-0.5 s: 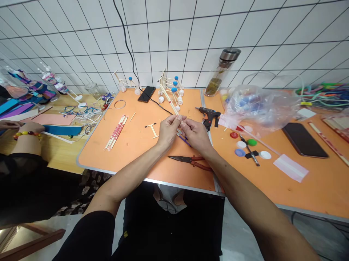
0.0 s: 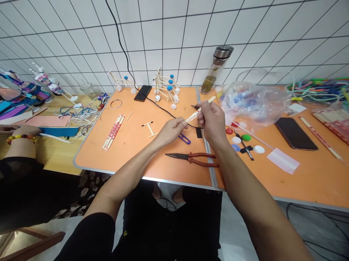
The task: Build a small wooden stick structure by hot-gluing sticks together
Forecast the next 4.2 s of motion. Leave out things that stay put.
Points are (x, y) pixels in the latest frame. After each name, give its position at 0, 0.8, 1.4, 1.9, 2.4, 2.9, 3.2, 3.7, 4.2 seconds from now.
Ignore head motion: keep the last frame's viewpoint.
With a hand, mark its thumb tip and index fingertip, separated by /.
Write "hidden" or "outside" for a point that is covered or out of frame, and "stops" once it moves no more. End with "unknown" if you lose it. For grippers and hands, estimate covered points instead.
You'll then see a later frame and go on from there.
red-printed clear chopstick wrapper: (184, 123) (100, 115) (103, 130) stops
wooden chopstick: (200, 111) (199, 112) (193, 116) (194, 115) (183, 124) (183, 127) (192, 128) (188, 113) (172, 103)
wooden chopstick: (200, 112) (199, 112) (192, 116) (193, 115) (183, 125) (184, 128) (193, 129) (189, 114) (178, 106)
left hand: (188, 122)/(185, 130) (97, 121)/(99, 124) (100, 130)/(98, 125) (176, 126)/(179, 126) (188, 128)/(184, 129) (190, 127)/(184, 131) (200, 133)/(190, 138) (174, 118)/(171, 119) (146, 90)/(154, 100)
right hand: (203, 97)/(197, 108) (225, 89)/(209, 104) (208, 93)/(202, 109) (203, 95)/(197, 110) (191, 105)/(188, 114) (189, 105)/(189, 113) (194, 103)/(194, 112) (195, 102)/(200, 109) (196, 98)/(198, 109)

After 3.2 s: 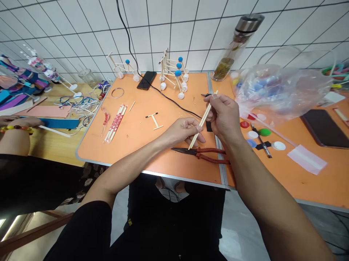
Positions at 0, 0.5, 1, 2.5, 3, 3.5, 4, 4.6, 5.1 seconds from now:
wooden chopstick: (203, 120) (199, 102) (181, 91) (158, 110) (133, 94) (138, 94) (140, 85) (145, 65) (149, 68)
wooden chopstick: (204, 121) (199, 104) (187, 94) (140, 113) stops
left hand: (213, 126)/(200, 131) (182, 108)/(179, 110) (151, 75)/(160, 87) (164, 105)/(157, 108) (136, 84)/(132, 89) (144, 95)/(143, 96) (147, 89)/(143, 90) (151, 73)/(150, 74) (153, 73)/(154, 74)
right hand: (208, 91)/(207, 102) (209, 89)/(214, 98) (211, 84)/(212, 97) (176, 124)/(175, 122) (182, 121)/(176, 121) (181, 121)/(175, 122) (181, 122)/(175, 124) stops

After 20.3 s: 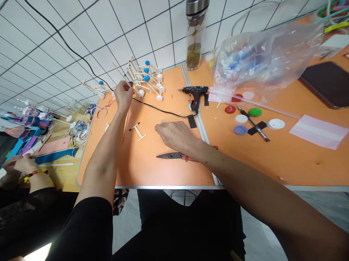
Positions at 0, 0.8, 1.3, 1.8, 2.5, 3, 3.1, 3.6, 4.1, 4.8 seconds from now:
wooden chopstick: (126, 81) (126, 81) (123, 86) (132, 104) (146, 115) (147, 116) (151, 113) (160, 119) (159, 122) (147, 118)
left hand: (134, 88)/(129, 88) (133, 88)/(129, 88) (132, 90)/(127, 90) (144, 105)/(139, 107) (160, 113)/(154, 118) (160, 114)/(156, 121) (159, 114)/(155, 124) (162, 121)/(162, 120) (159, 123)/(160, 126) (149, 119)/(149, 121)
right hand: (163, 130)/(161, 133) (164, 130)/(161, 133) (165, 130)/(161, 133) (161, 119)/(156, 119) (163, 119)/(160, 120) (166, 117)/(162, 119) (168, 116)/(164, 117) (166, 119)/(163, 120) (164, 122)/(162, 123) (193, 159)/(193, 151)

